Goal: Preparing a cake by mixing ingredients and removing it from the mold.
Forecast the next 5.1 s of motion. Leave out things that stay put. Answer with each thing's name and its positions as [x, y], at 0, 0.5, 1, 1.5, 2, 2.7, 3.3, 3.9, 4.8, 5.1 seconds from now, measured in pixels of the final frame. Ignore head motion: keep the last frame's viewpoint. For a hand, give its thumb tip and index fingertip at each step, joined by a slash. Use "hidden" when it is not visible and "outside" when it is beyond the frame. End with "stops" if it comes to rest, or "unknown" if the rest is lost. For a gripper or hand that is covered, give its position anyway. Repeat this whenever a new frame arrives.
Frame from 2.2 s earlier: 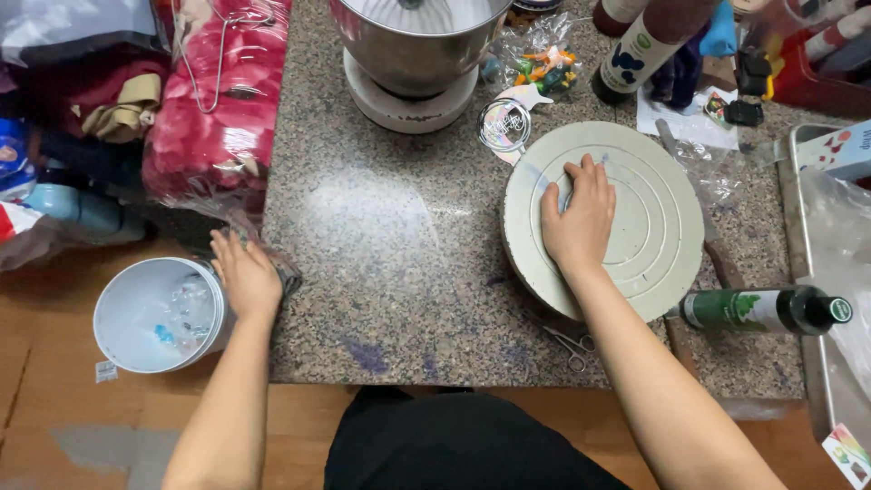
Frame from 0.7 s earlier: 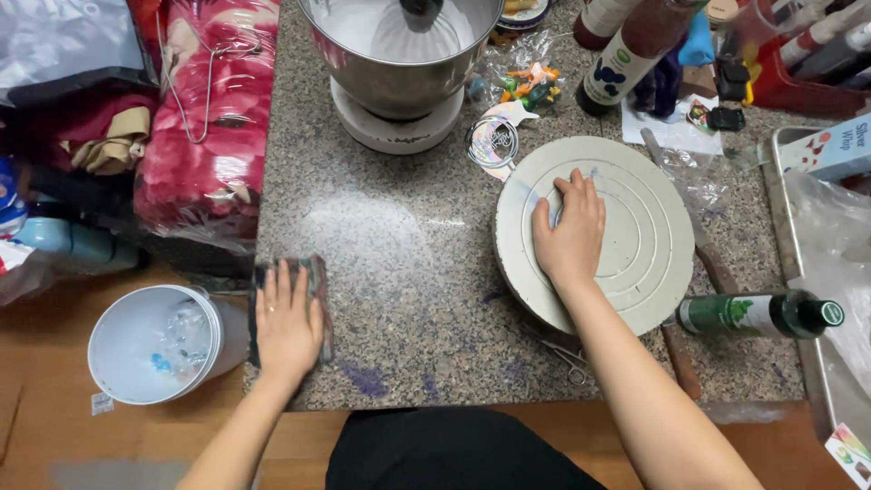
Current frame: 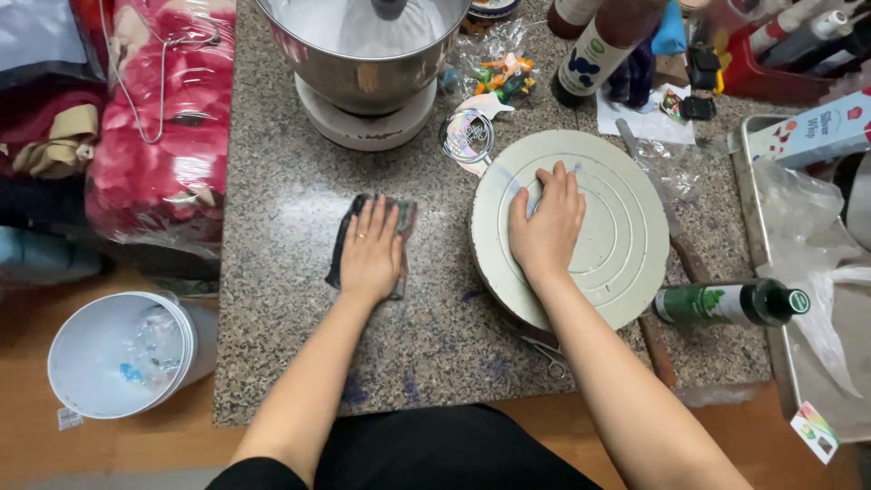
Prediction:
dark patterned cloth: [370, 242] [272, 258] [368, 308] [385, 233] [435, 194] [709, 171] [774, 216] stops
small metal scissors: [548, 357] [548, 357] [548, 357] [548, 357] [548, 357] [548, 357] [548, 357] [548, 357] [597, 352] [737, 422]
left hand: [397, 240]/[392, 207] [290, 253]/[262, 224] [395, 316]/[390, 279] [415, 227]/[419, 205] [451, 149]/[467, 161] [673, 177]/[700, 185] [591, 262]/[588, 229] [607, 256]/[609, 224] [617, 255]/[615, 217] [602, 256]/[591, 217]
right hand: [522, 194]/[541, 173] [523, 196]/[541, 177] [520, 196]/[540, 176] [531, 192]/[552, 172] [562, 195]/[571, 177] [796, 212]/[815, 198] [773, 310]/[771, 300] [563, 382]/[590, 354] [597, 384]/[614, 372] [722, 438]/[733, 434]

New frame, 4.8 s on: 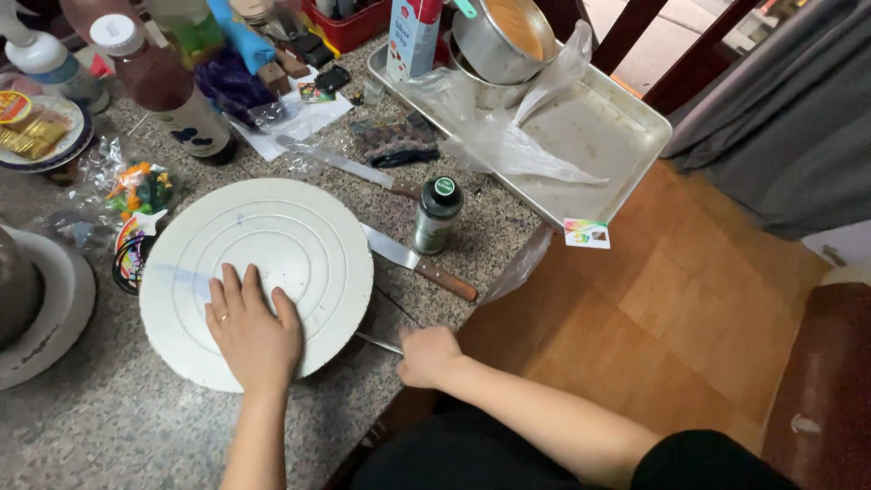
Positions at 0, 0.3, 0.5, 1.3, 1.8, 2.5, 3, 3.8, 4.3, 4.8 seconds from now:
small metal scissors: [385, 344] [502, 298] [496, 253] [460, 230] stops
wooden-handled icing spatula: [412, 261] [412, 261] [412, 261] [412, 261] [412, 261] [412, 261] [412, 261] [397, 255] [407, 198] [449, 152]
clear plastic piping bag: [453, 109] [453, 109] [453, 109] [453, 109] [482, 87] [447, 121] stops
small metal piping tip: hidden [470, 188] [470, 188] [460, 198] [481, 167] [462, 154] [442, 192] [431, 180] [431, 180] hidden
left hand: [279, 293]/[252, 267] [279, 300]/[243, 280] [278, 303]/[241, 286] [278, 309]/[240, 297] [276, 308]/[240, 294] [278, 310]/[245, 294] [280, 311]/[250, 292] [276, 304]/[243, 285] [276, 306]/[246, 283] [353, 187]/[352, 176]
right hand: [407, 366]/[416, 341] [510, 315]/[520, 301] [504, 273]/[516, 256] [455, 207]/[461, 193] [491, 132]/[493, 124] [463, 158]/[463, 151] [436, 198]/[443, 194] [434, 304]/[439, 273] [457, 291]/[459, 261] [476, 204]/[475, 186]

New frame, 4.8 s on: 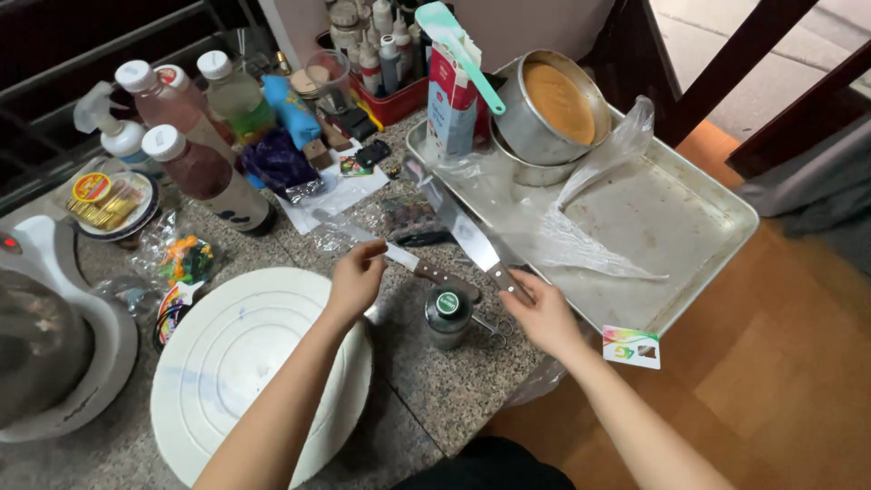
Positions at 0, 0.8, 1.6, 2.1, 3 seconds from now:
dark patterned cloth: [412, 219] [429, 211] [397, 184] [367, 191] hidden
wooden-handled icing spatula: [474, 242] [457, 243] [474, 249] [456, 247] [463, 308]
left hand: [378, 256]/[381, 243] [419, 204]/[425, 211] [376, 173]/[372, 162] [366, 322]/[370, 309] [372, 455]/[352, 422]
right hand: [503, 295]/[506, 272] [471, 285]/[470, 266] [506, 300]/[503, 285] [504, 302]/[500, 283] outside

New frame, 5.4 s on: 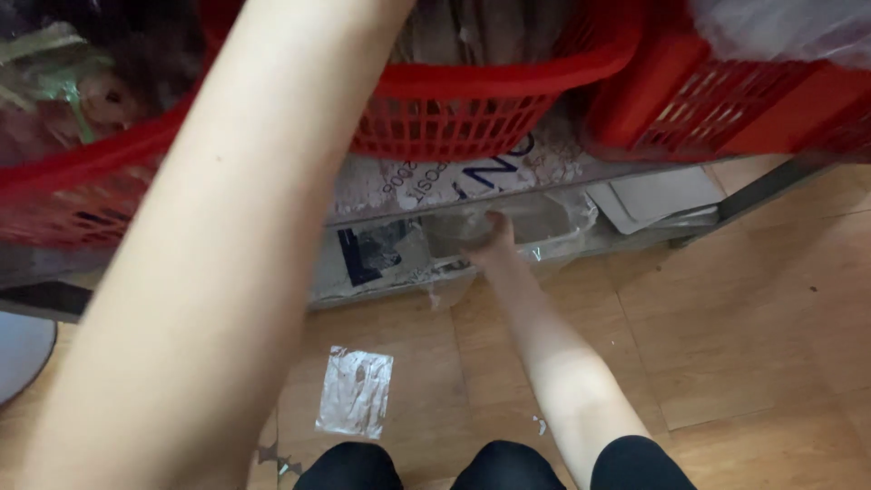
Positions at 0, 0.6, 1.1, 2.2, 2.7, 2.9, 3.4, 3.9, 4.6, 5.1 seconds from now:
white square cake board: [504, 225] [490, 231] [490, 224] [550, 338] [549, 247] [547, 141] hidden outside outside outside
right hand: [501, 201]/[486, 207] [500, 205]/[474, 201] [494, 207]/[471, 226] [564, 391]/[569, 385] unknown

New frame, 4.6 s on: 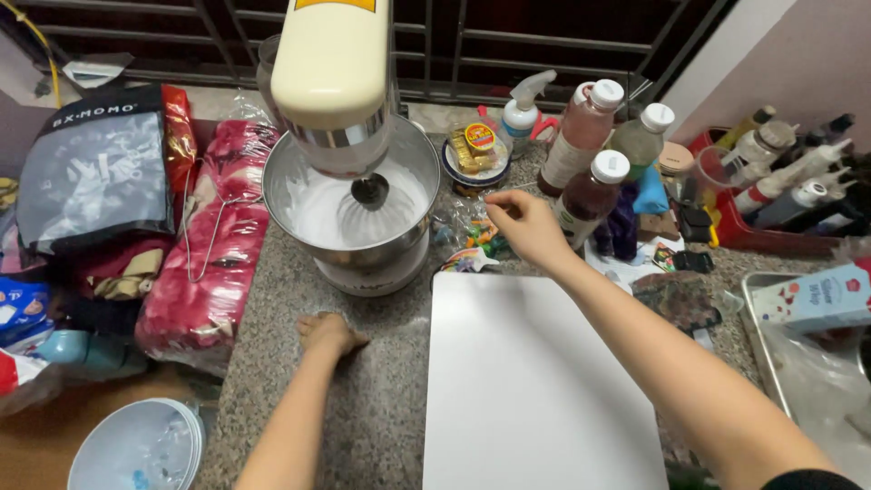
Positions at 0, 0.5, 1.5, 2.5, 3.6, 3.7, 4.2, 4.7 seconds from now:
right hand: [488, 211]/[486, 202] [416, 123]/[412, 125] [400, 113]/[396, 116] stops

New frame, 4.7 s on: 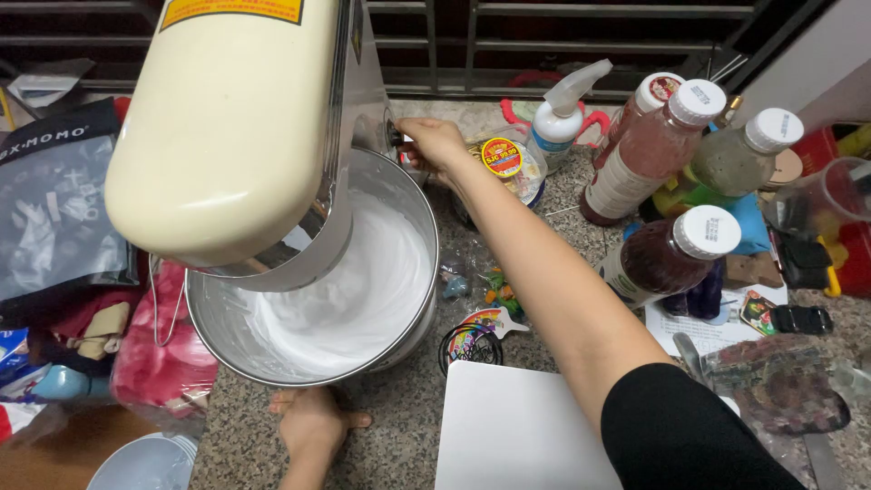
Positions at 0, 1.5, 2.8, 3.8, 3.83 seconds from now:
white square cake board: [521, 433] [521, 433] outside stops
left hand: [366, 425]/[322, 391] [370, 425]/[326, 384] outside/[424, 480] outside/[435, 486] outside/[436, 488]
right hand: [397, 122]/[393, 126] [406, 117]/[402, 125] outside outside outside

